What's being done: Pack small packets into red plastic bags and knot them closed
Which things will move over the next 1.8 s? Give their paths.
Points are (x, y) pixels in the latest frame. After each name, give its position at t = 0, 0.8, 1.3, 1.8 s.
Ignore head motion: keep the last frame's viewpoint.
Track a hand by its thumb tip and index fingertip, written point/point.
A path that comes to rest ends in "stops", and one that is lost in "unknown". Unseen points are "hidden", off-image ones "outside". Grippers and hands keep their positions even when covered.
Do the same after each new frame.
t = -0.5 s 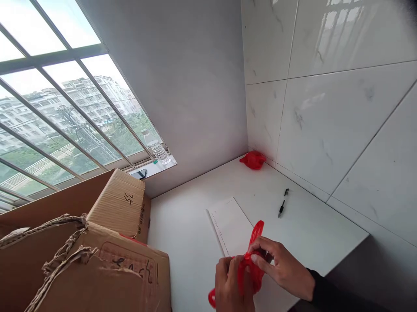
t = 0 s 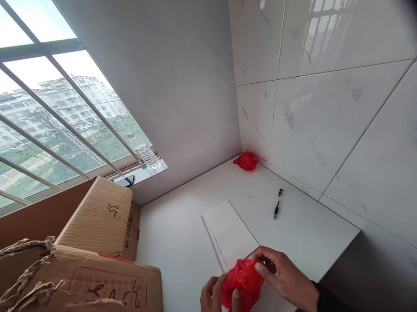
red plastic bag: (242, 284) (237, 283) (236, 280) (234, 279)
right hand: (256, 263)/(254, 269) (254, 269)/(251, 259) (256, 259)/(254, 256) (260, 253)/(260, 258)

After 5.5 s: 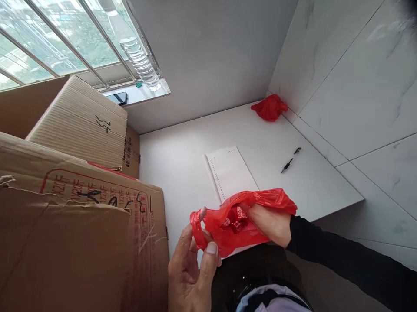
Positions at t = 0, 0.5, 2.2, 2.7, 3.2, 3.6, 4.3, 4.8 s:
red plastic bag: (238, 221) (236, 222) (243, 254) (243, 248) (229, 245) (208, 230) (221, 232) (230, 242)
left hand: (212, 237)/(203, 217) (213, 236)/(201, 217) (184, 268)/(181, 238) (206, 253)/(216, 241) (190, 231)/(209, 241) (246, 238)/(230, 213) (218, 221)/(228, 234) (215, 229)/(223, 216)

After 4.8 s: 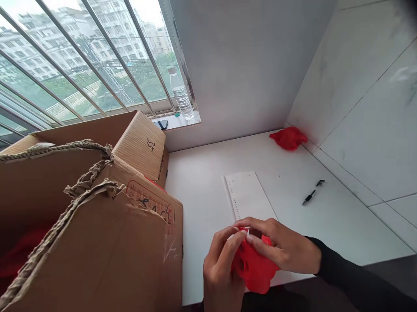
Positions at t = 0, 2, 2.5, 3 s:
red plastic bag: (254, 263) hidden hidden (252, 241)

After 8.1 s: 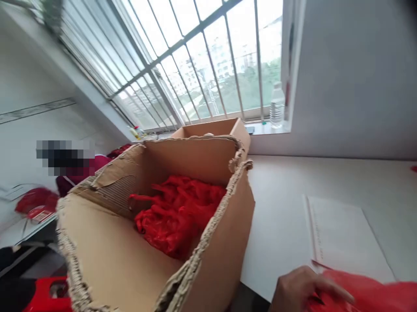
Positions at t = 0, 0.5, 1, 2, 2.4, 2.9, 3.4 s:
red plastic bag: (362, 293) (339, 270) (318, 250) (347, 279) (345, 272) (343, 264) (320, 259)

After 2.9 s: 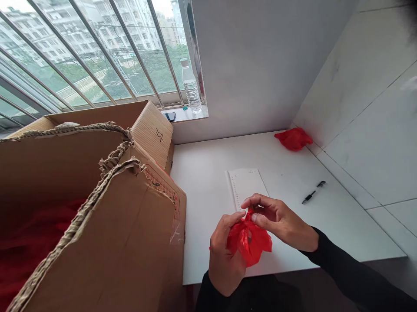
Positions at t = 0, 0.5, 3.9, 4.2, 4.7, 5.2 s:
red plastic bag: (294, 139) (294, 139) (275, 190) (278, 221) (268, 222) (273, 220)
left hand: (248, 234)/(247, 215) (210, 246)/(213, 234) (237, 216)/(237, 208) (257, 214)/(260, 214) (232, 220)/(227, 209) (237, 228)/(240, 215)
right hand: (252, 215)/(243, 211) (277, 219)/(270, 220) (295, 174)/(287, 176) (295, 201)/(286, 201) (300, 213)/(290, 203) (304, 219)/(299, 204)

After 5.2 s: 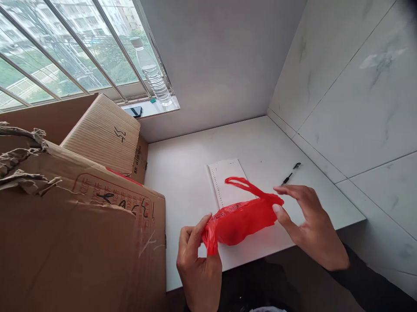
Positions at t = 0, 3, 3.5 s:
red plastic bag: (241, 219) (244, 278) hidden
left hand: (211, 231)/(213, 217) (217, 282)/(206, 247) unknown

